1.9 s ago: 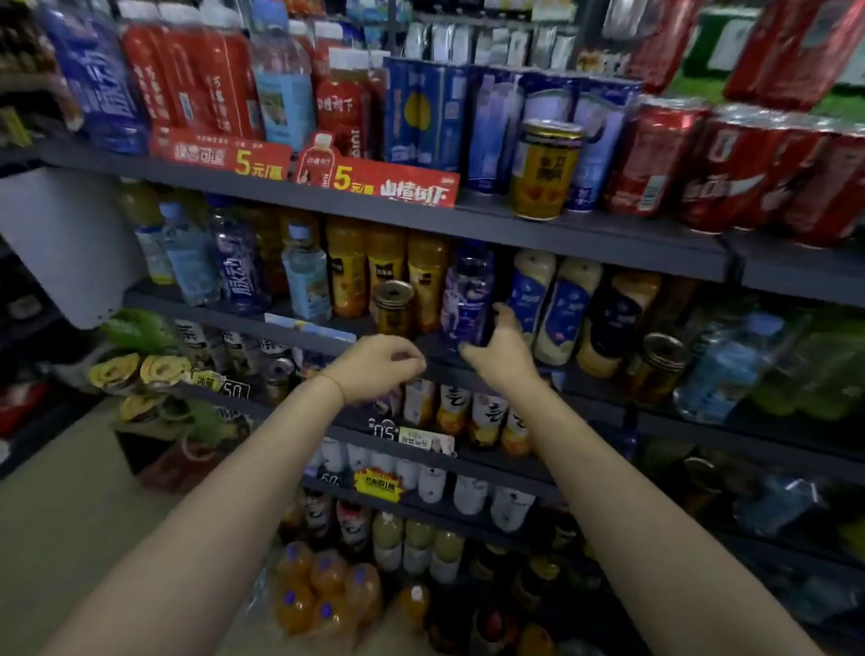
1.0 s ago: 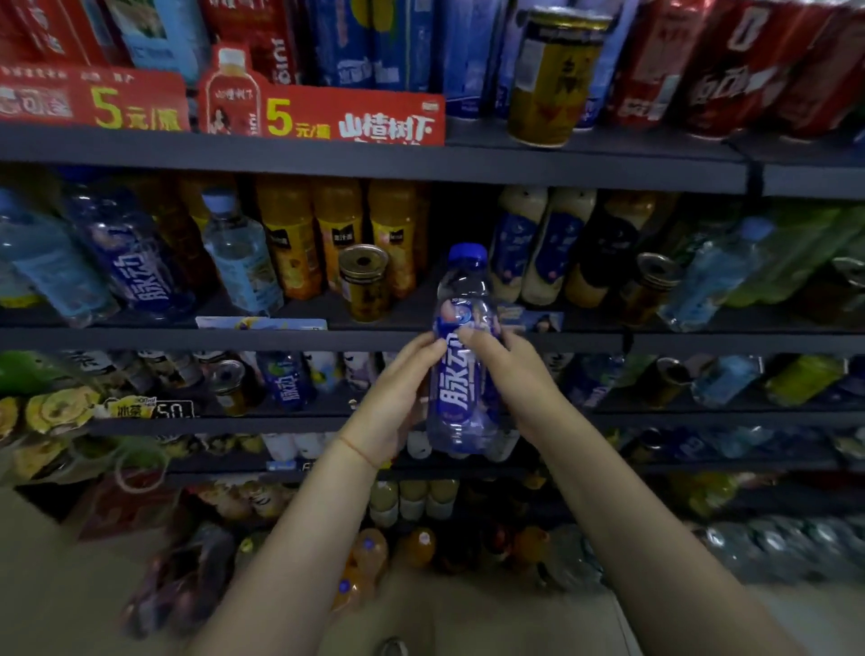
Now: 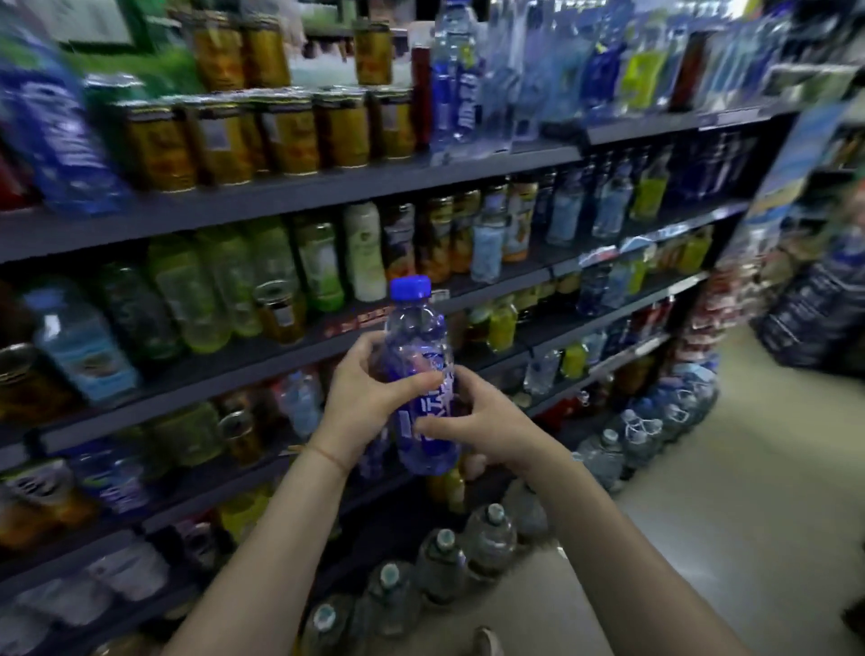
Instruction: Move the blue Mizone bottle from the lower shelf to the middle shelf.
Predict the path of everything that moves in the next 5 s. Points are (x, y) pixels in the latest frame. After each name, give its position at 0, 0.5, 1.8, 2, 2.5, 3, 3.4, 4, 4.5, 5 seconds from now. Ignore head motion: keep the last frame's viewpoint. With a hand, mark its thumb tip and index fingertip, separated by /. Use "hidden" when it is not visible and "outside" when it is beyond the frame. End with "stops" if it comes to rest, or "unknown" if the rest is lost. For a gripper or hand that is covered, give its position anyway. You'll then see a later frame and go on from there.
blue Mizone bottle: (420, 379) (585, 216) (541, 205) (532, 206) stops
clear water bottle with light blue label: hidden (601, 154) (573, 202) (571, 203) (620, 195) (690, 130) (724, 54) (772, 29) (743, 62) (769, 58)
left hand: (440, 382)/(408, 345) (598, 236)/(582, 195) (562, 235)/(546, 220) (553, 231)/(529, 216) (582, 216)/(588, 210) (677, 147)/(659, 144) (715, 93)/(705, 65) (744, 84)/(745, 45) (737, 96)/(717, 93) (766, 82)/(760, 54)
right hand: (418, 428)/(423, 382) (574, 251)/(582, 223) (562, 222)/(558, 209) (560, 224)/(554, 215) (601, 207)/(596, 206) (686, 134)/(671, 130) (726, 61)/(715, 59) (759, 48)/(762, 40) (733, 74)/(741, 71) (764, 64)/(764, 65)

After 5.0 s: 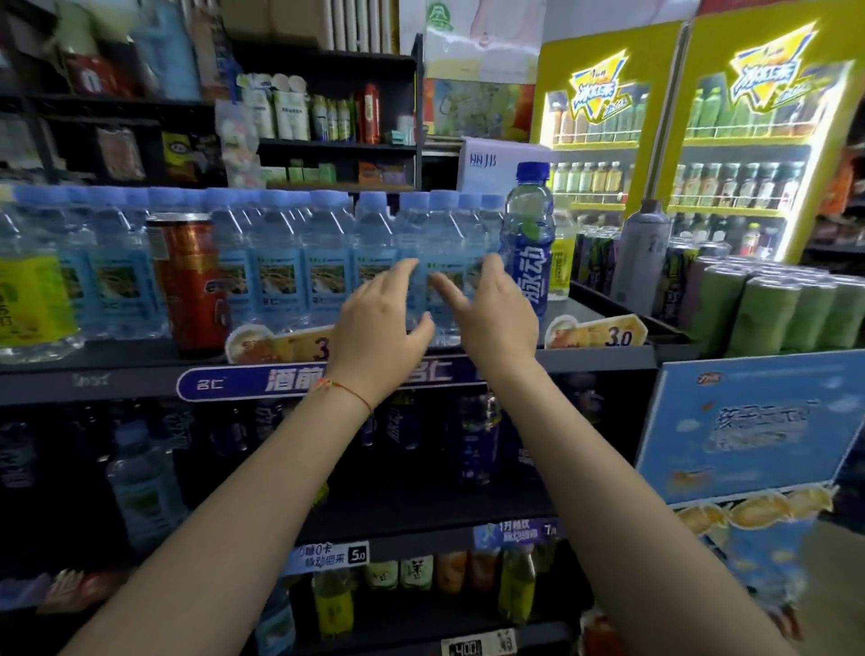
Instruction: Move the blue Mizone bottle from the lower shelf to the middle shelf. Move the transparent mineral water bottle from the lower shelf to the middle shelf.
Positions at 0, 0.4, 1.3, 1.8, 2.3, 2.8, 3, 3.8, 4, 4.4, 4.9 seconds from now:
clear water bottle with light blue label: (443, 264) (471, 268) (471, 270) (471, 270) (471, 270) (471, 270) (471, 270) (471, 270) (471, 270) (471, 270) (487, 268)
blue Mizone bottle: (527, 243) (518, 249) (415, 348) (79, 555) (24, 485) (77, 449) stops
clear water bottle with light blue label: (145, 487) (145, 487) (145, 487) (145, 487) (146, 477) (153, 476) (154, 475) (221, 415) (323, 286) (404, 263) (431, 270)
left hand: (430, 312)/(411, 257) (498, 297)/(428, 256) (426, 348)/(402, 341) (130, 570)/(71, 549) (55, 481)/(28, 472) (72, 468)/(23, 452) (60, 489)/(44, 463) (194, 415)/(169, 376) (344, 322)/(312, 281) (441, 271)/(397, 250) (456, 283)/(409, 251)
right hand: (434, 275)/(480, 273) (499, 268)/(529, 251) (401, 379)/(410, 355) (72, 632)/(102, 546) (93, 512)/(170, 458) (105, 508)/(164, 463) (107, 508)/(165, 464) (197, 451)/(209, 394) (314, 333)/(313, 277) (472, 286)/(492, 242) (466, 283)/(506, 263)

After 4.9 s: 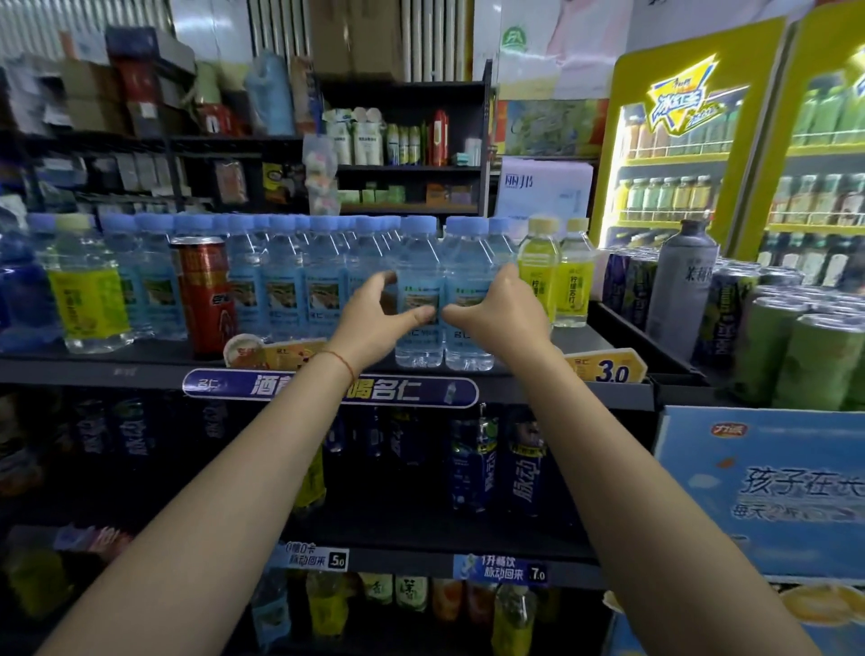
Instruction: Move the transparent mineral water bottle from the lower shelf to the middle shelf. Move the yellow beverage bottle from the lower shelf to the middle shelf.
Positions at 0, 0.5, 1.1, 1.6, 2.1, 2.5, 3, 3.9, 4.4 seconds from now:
clear water bottle with light blue label: (469, 291) (502, 284) (512, 277) hidden hidden hidden hidden hidden hidden
clear water bottle with light blue label: (419, 291) (456, 291) (480, 292) (501, 290) stops
yellow-label lemon soda bottle: (311, 480) (311, 480) (311, 480) (311, 480) (311, 480) (311, 480) (296, 458) (493, 435) (655, 264)
left hand: (433, 305)/(397, 272) (468, 314)/(436, 279) (480, 332)/(453, 287) (491, 330)/(473, 287) (447, 463)/(454, 472) (379, 492)/(389, 490) (268, 495)/(256, 464) (533, 466)/(500, 418) (551, 304)/(498, 271)
right hand: (445, 305)/(494, 286) (478, 299)/(522, 279) (486, 281)/(503, 300) (495, 313)/(525, 295) (484, 453)/(484, 463) (413, 500)/(407, 501) (272, 465)/(296, 450) (503, 482)/(484, 431) (613, 305)/(655, 253)

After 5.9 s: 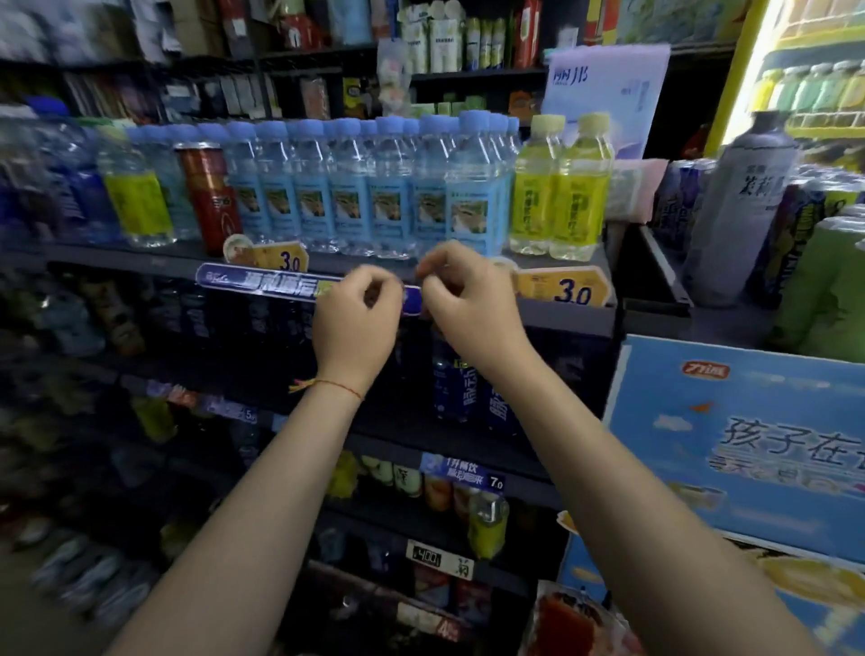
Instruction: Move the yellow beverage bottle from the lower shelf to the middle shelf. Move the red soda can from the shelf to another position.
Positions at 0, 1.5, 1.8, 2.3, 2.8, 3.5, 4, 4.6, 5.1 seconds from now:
yellow-label lemon soda bottle: (135, 188) (90, 181) (102, 130) (479, 134) (551, 193) (540, 191) (527, 162) hidden hidden
left hand: (392, 282)/(403, 292) (70, 229)/(92, 220) (134, 195)/(110, 150) (495, 242)/(472, 152) (501, 225)/(477, 140) (502, 225)/(477, 144) (405, 210)/(392, 172) (193, 243)/(180, 210) (196, 254)/(201, 220)
right hand: (434, 280)/(422, 279) (70, 200)/(110, 189) (87, 178)/(121, 137) (444, 176)/(482, 142) (512, 205)/(572, 189) (524, 222)/(561, 200) (441, 162)/(442, 167) (198, 210)/(227, 195) (188, 206)/(227, 195)

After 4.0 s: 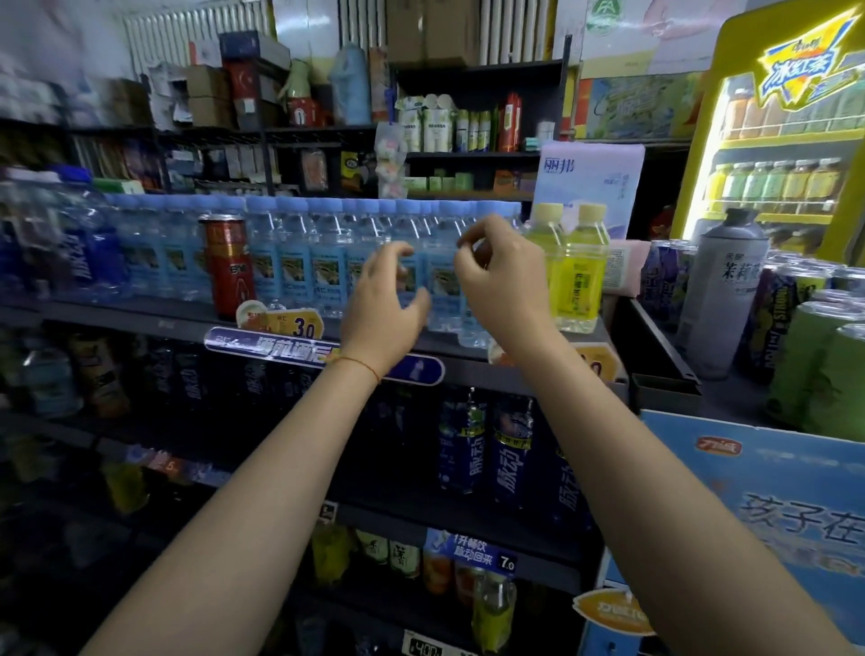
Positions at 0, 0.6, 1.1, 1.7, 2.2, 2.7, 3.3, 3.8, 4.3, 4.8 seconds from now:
tall red soda can: (228, 266) (228, 266) (231, 265) (88, 337) outside outside outside (24, 254) (49, 254) (28, 238)
left hand: (425, 286)/(415, 251) (208, 308)/(197, 275) (209, 318)/(215, 284) (46, 332)/(84, 339) outside outside outside outside outside outside
right hand: (466, 247)/(466, 251) (218, 277)/(247, 263) (206, 272)/(245, 262) (70, 328)/(68, 339) outside outside outside outside/(1, 223) (20, 248)/(20, 212) outside

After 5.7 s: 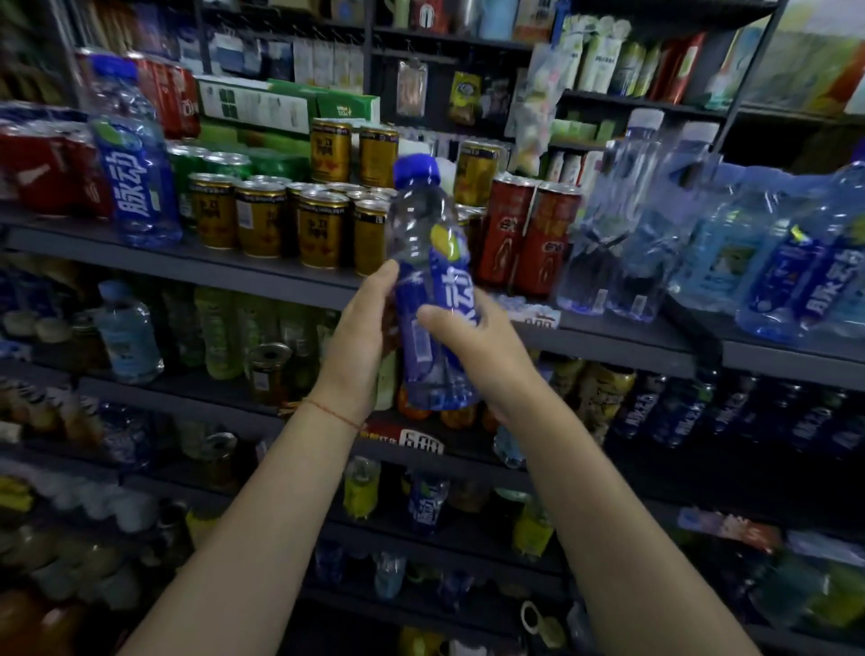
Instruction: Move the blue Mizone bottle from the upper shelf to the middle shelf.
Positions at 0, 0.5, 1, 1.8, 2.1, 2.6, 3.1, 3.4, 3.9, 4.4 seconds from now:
blue Mizone bottle: (431, 284) (804, 580) outside (760, 414) (783, 412) outside stops
blue Mizone bottle: (808, 257) (808, 257) (808, 257) (808, 257) (808, 257) (808, 257) (821, 242) outside (795, 446) (821, 436)
left hand: (395, 268)/(429, 270) (751, 561)/(733, 524) (718, 464)/(722, 408) (664, 438)/(688, 389) (690, 432)/(693, 392) (827, 325)/(818, 319) (807, 282)/(811, 260) outside/(854, 268) (826, 438)/(798, 414) (770, 439)/(768, 398)
right hand: (413, 310)/(423, 294) (717, 598)/(699, 527) (777, 492)/(803, 447) (708, 414)/(749, 402) (726, 426)/(766, 403) (846, 390)/(834, 407) (786, 280)/(806, 269) (851, 313)/(863, 289) (765, 477)/(771, 412) (804, 450)/(825, 422)

